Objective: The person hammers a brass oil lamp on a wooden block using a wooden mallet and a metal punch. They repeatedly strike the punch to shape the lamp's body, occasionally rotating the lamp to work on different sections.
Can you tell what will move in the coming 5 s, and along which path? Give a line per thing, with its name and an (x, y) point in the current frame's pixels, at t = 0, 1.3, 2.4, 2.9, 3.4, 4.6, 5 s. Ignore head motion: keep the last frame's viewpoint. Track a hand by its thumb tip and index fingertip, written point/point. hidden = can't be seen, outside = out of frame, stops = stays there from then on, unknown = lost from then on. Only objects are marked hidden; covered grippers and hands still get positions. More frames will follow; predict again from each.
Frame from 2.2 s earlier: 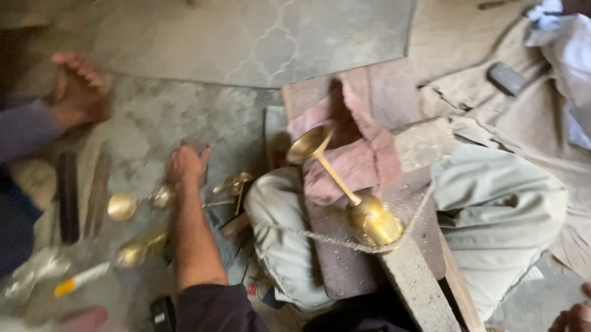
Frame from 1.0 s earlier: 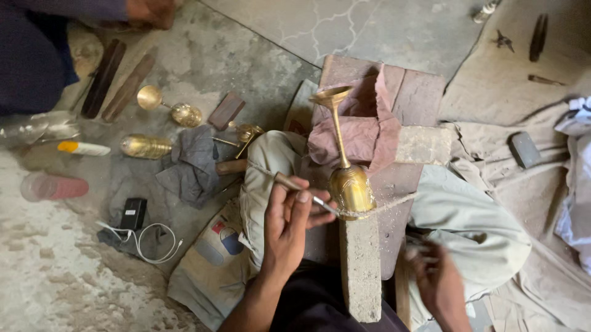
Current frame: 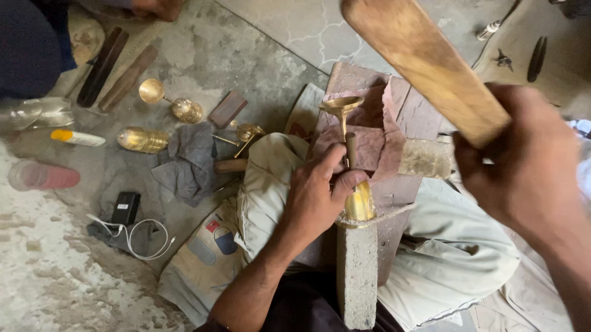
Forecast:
wooden mallet bar: (439, 74) (416, 157) (405, 217) (523, 155) (441, 147) (447, 211) (457, 238)
left hand: (365, 172)/(353, 153) (366, 182)/(352, 179) (365, 213)/(358, 205) (373, 168)/(354, 158) (371, 174)/(357, 162) (347, 204)/(375, 190) (360, 205)/(376, 203)
right hand: (470, 141)/(490, 92) (484, 158)/(480, 131) (483, 227)/(488, 190) (500, 214)/(523, 194) (499, 154)/(483, 121) (477, 214)/(483, 196) (479, 242)/(484, 224)

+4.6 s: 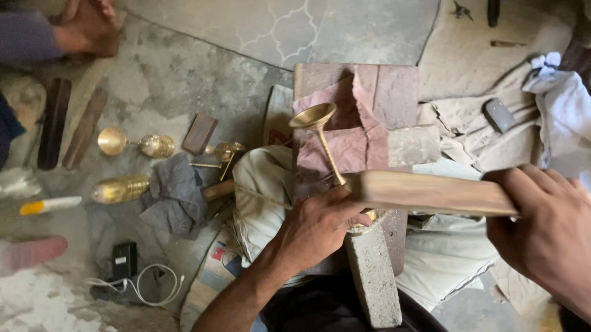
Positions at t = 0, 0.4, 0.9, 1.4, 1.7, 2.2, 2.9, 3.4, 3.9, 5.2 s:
wooden mallet bar: (448, 195) (460, 220) (487, 173) (367, 169) (395, 194) (379, 199) (421, 225) (505, 130) (437, 170) (525, 182)
metal punch: hidden hidden (324, 200) (348, 206) hidden hidden hidden (364, 189) (377, 194) (357, 214)
left hand: (350, 219)/(375, 202) (364, 218)/(381, 215) (347, 209)/(333, 202) (366, 210)/(354, 202) (358, 211)/(345, 201) (359, 215)/(350, 217) (366, 225)/(359, 209) (377, 201)/(365, 186) (369, 202)/(379, 186) (383, 217)/(366, 209)
right hand: (482, 203)/(485, 185) (489, 230)/(491, 213) (484, 245)/(525, 221) (480, 208)/(475, 154) (490, 202)/(470, 167) (500, 216)/(494, 175) (506, 234)/(500, 194) (493, 207)/(510, 200) (498, 209)/(494, 178) (487, 233)/(521, 214)

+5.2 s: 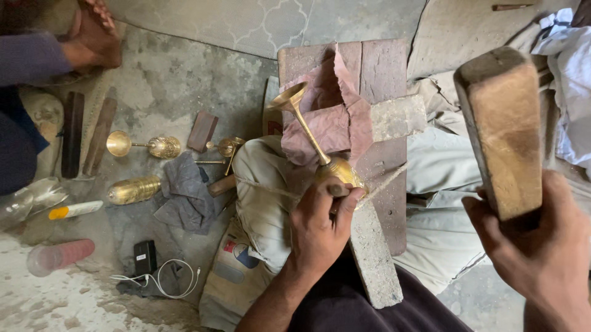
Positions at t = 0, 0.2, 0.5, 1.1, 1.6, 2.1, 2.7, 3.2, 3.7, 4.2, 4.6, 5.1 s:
wooden mallet bar: (505, 143) (443, 129) (405, 160) (480, 136) (522, 168) (481, 166) (460, 156) (473, 172) (513, 120) (508, 124) (426, 163) (362, 228)
metal punch: (337, 192) (346, 185) (356, 179) (375, 166) (383, 165) (393, 176) (353, 179) (322, 181) (358, 182) (352, 179) (339, 188) (325, 197)
left hand: (362, 193)/(346, 187) (364, 189)/(348, 180) (358, 186)/(344, 172) (364, 184)/(374, 159) (380, 178)/(383, 155) (370, 181)/(392, 166) (365, 197)/(354, 181) (339, 183)/(330, 175) (354, 196)/(356, 174) (355, 192)/(349, 175) (338, 196)/(333, 182) (346, 201)/(340, 189)
right hand: (470, 200)/(505, 177) (469, 183)/(499, 149) (478, 171)/(471, 131) (482, 175)/(498, 154) (476, 215)/(500, 201) (470, 192)/(497, 175) (503, 159)/(509, 144) (514, 182)/(520, 162) (519, 185)/(517, 161) (511, 173)/(504, 143) (480, 180)/(456, 140) (444, 227)/(422, 171)

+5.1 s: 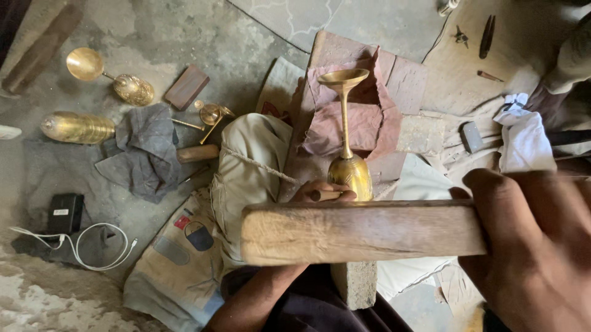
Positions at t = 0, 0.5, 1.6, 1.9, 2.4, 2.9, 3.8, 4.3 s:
wooden mallet bar: (388, 231) (388, 197) (375, 138) (381, 225) (441, 206) (446, 209) (506, 173) (497, 176)
metal punch: (328, 195) hidden hidden hidden hidden hidden (395, 178) (395, 176)
left hand: (349, 202)/(345, 189) (353, 207)/(346, 197) (353, 191)/(339, 186) (348, 201)/(343, 197) (364, 199)/(356, 187) (365, 202)/(361, 187) (389, 191)/(398, 168) (383, 186)/(395, 169)
right hand: (472, 241)/(475, 185) (467, 207)/(466, 161) (471, 211)/(488, 133) (488, 224)/(475, 165) (510, 247)/(529, 196) (525, 246)/(525, 206) (510, 227)/(531, 199) (514, 215)/(525, 196)

